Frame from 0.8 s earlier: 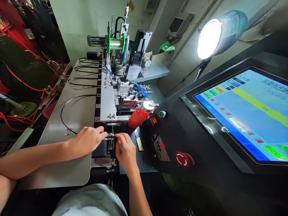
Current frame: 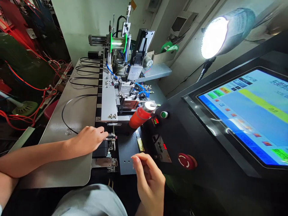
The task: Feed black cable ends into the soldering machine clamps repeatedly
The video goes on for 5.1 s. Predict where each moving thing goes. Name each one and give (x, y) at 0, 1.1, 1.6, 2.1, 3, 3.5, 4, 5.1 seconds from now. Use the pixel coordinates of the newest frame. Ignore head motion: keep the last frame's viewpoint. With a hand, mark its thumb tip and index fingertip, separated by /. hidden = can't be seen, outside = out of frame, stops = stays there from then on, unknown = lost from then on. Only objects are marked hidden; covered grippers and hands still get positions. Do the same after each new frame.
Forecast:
black cable: (62, 114) (68, 103) stops
black cable: hidden hidden (14, 141) (54, 172) hidden hidden hidden hidden
left hand: (102, 136)/(100, 139) (40, 124)/(36, 127) (26, 102)/(33, 104) (120, 148)/(114, 159) (119, 143)/(116, 145) (114, 135)/(108, 141) (114, 136)/(108, 141) (112, 134)/(108, 137)

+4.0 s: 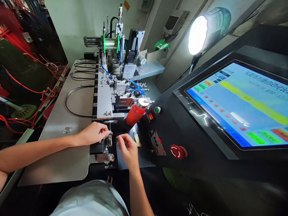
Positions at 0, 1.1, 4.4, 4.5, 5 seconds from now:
right hand: (119, 137)/(117, 141) (113, 129)/(115, 137) (137, 148)/(133, 144) (130, 148)/(127, 146) (111, 153)/(116, 159)

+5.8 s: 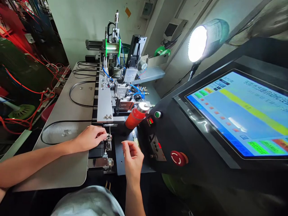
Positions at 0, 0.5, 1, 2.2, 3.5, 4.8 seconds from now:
black cable: (41, 136) (41, 136) (42, 136) (39, 131) (39, 130) (49, 116)
left hand: (107, 134)/(105, 140) (108, 135)/(105, 141) (108, 135)/(105, 139) (101, 137)/(98, 137) (100, 136)/(99, 137) (48, 103)/(48, 106)
right hand: (123, 141)/(121, 145) (122, 141)/(120, 146) (113, 133)/(114, 140) (118, 142)/(111, 138) (117, 139)/(113, 140) unknown

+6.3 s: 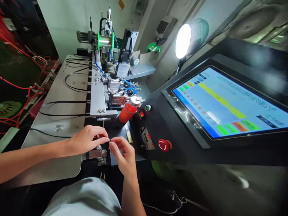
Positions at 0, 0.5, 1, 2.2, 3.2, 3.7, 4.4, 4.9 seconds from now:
black cable: (32, 129) (21, 138) (19, 139) (20, 141) (20, 140) (21, 140) (20, 140) (31, 134)
left hand: (108, 139)/(106, 143) (109, 132)/(105, 138) (103, 128)/(100, 133) (103, 128)/(99, 135) (103, 128)/(99, 134) (103, 128)/(99, 134) (103, 128)/(99, 134) (98, 131)/(103, 131)
right hand: (111, 142)/(109, 144) (112, 135)/(109, 139) (114, 132)/(113, 138) (111, 132)/(110, 137) (110, 127)/(108, 132) (110, 129)/(107, 131) (108, 126)/(109, 134) (107, 126)/(107, 133)

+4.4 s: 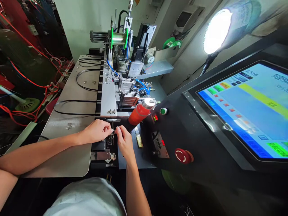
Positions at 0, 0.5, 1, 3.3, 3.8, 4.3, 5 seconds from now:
black cable: (36, 136) (46, 130) (45, 128) (46, 117) (47, 128) (51, 132) (46, 129)
left hand: (113, 130)/(108, 136) (107, 132)/(112, 133) (106, 131)/(108, 131) (8, 65)/(24, 73) (115, 139)/(114, 143) (119, 140)/(114, 145) (111, 129)/(108, 135)
right hand: (118, 128)/(118, 136) (117, 128)/(117, 136) (124, 130)/(122, 136) (141, 143)/(139, 139) (120, 144)/(118, 144) (123, 143)/(120, 149) (129, 138)/(126, 143)

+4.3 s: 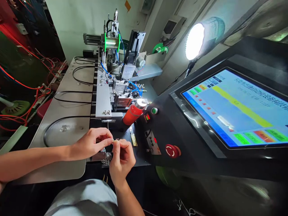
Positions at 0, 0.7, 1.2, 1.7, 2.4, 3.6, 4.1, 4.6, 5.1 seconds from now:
black cable: (44, 136) (39, 132) (39, 132) (34, 127) (34, 126) (46, 112) stops
black cable: hidden hidden hidden hidden hidden hidden hidden (2, 151) (40, 153)
left hand: (114, 140)/(110, 145) (106, 130)/(103, 136) (107, 130)/(104, 136) (104, 131)/(105, 130) (99, 132)/(101, 129) (33, 96)/(36, 101) (35, 126)/(33, 125) (14, 117)/(18, 121) (104, 127)/(105, 131)
right hand: (118, 142)/(116, 148) (123, 137)/(121, 143) (115, 131)/(114, 138) (112, 128)/(112, 136) (117, 132)/(113, 135) unknown

